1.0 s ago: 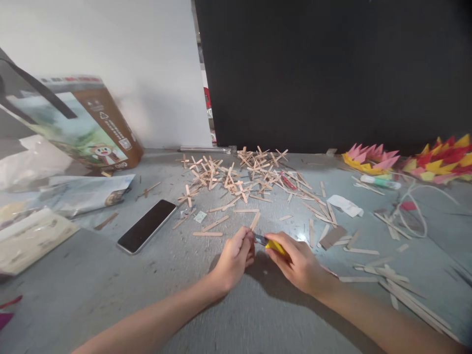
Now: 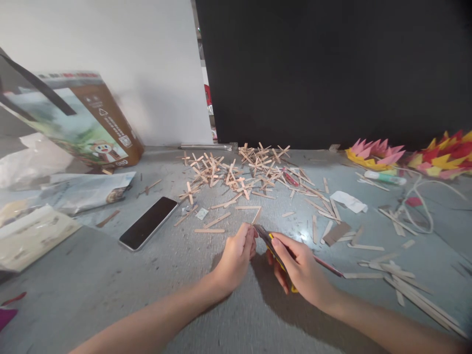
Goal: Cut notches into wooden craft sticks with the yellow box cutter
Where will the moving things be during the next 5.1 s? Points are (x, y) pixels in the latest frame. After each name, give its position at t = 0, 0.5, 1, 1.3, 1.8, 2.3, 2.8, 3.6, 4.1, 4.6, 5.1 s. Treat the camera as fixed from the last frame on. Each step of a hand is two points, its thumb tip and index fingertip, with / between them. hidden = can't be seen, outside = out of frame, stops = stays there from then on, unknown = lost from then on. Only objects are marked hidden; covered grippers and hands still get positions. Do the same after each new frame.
yellow and black box cutter: (276, 252) (279, 266) (277, 268) (277, 268) (276, 237) (281, 240) (281, 243) (282, 247) (286, 238) (287, 232) (287, 233)
wooden craft stick: (254, 221) (256, 223) (255, 224) (254, 223) (252, 223) (254, 222) (256, 226) (260, 232) (257, 229) (264, 233) (258, 225)
left hand: (254, 229)/(254, 245) (253, 234)/(253, 249) (254, 232)/(253, 249) (257, 231)/(254, 246) (256, 230)/(255, 229) (254, 230)/(251, 236) (254, 232)/(254, 239) (259, 235)/(259, 244) (258, 230)/(255, 237) (258, 230)/(257, 230) (264, 232)/(267, 238)
right hand: (274, 243)/(272, 261) (271, 244)/(273, 265) (271, 243)/(271, 263) (271, 242)/(271, 265) (276, 238)/(269, 228) (279, 242)/(268, 229) (278, 243)/(266, 232) (282, 246)/(272, 243) (285, 240)/(276, 229) (270, 232)/(281, 239) (271, 236)/(281, 245)

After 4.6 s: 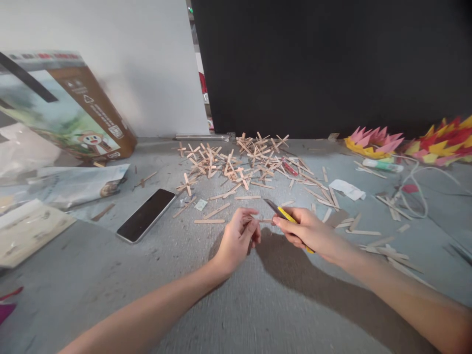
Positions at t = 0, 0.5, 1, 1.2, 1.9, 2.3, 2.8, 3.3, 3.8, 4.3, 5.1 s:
yellow and black box cutter: (288, 219) (288, 221) (282, 235) (283, 231) (281, 221) (281, 225) (284, 239) (284, 238) (288, 234) (285, 234) (283, 221)
wooden craft stick: (264, 221) (258, 213) (255, 217) (262, 212) (257, 206) (258, 209) stops
left hand: (258, 219)/(257, 218) (265, 220)/(267, 226) (267, 224)/(263, 235) (267, 222)/(268, 236) (251, 219)/(256, 223) (252, 222)/(255, 232) (252, 221)/(257, 225) (253, 217)/(259, 225) (256, 216)/(261, 226) stops
right hand: (271, 220)/(281, 227) (272, 223)/(281, 232) (267, 233)/(273, 244) (265, 229)/(273, 239) (275, 222)/(268, 218) (275, 224)/(267, 212) (269, 225)/(272, 239) (269, 223)/(272, 236) (272, 222)/(275, 232) (270, 223)/(273, 235) (279, 223)/(265, 215)

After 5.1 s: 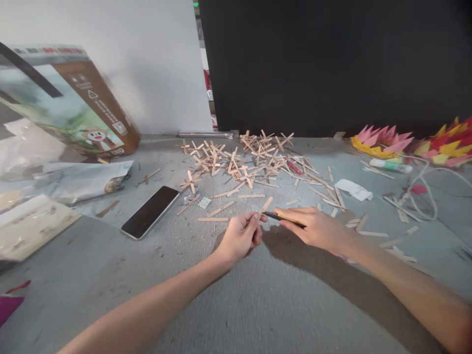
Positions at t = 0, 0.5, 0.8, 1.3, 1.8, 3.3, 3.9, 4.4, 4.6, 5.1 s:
yellow and black box cutter: (288, 220) (285, 224) (285, 227) (280, 223) (275, 221) (288, 219) (294, 213) (279, 223) stops
wooden craft stick: (264, 208) (269, 215) (269, 215) (267, 223) (265, 225) (263, 208) (269, 218) (264, 210) (256, 208) (260, 209)
left hand: (262, 213)/(265, 223) (267, 223)/(266, 240) (266, 229)/(270, 238) (264, 229)/(266, 242) (262, 231)/(272, 235) (261, 217)/(264, 222) (270, 224)/(268, 228) (259, 215)/(259, 234) stops
right hand: (284, 222)/(270, 213) (282, 222)/(270, 216) (284, 224)/(270, 220) (276, 224)/(271, 220) (279, 224)/(270, 219) (277, 217)/(275, 209) (279, 211)/(275, 210) (280, 227)/(268, 214) stops

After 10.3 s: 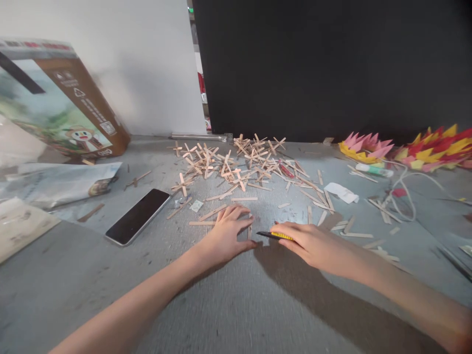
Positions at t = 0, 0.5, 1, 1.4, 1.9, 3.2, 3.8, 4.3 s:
right hand: (283, 242)/(271, 238) (279, 243)/(265, 233) (278, 244)/(266, 236) (274, 241)/(278, 238) stops

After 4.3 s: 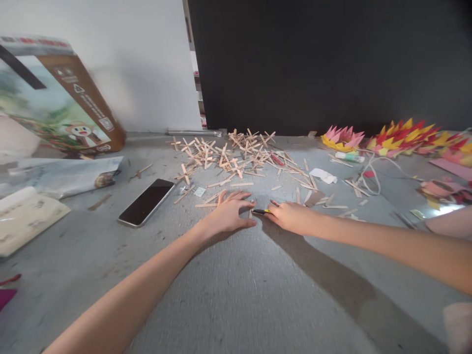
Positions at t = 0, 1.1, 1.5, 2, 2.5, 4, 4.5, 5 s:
right hand: (267, 215)/(271, 214) (272, 210)/(271, 212) (273, 209)/(268, 207) (267, 211)/(287, 221) (274, 222)/(289, 220) (258, 208)/(280, 213) (257, 216)/(279, 213) (272, 221)/(275, 211)

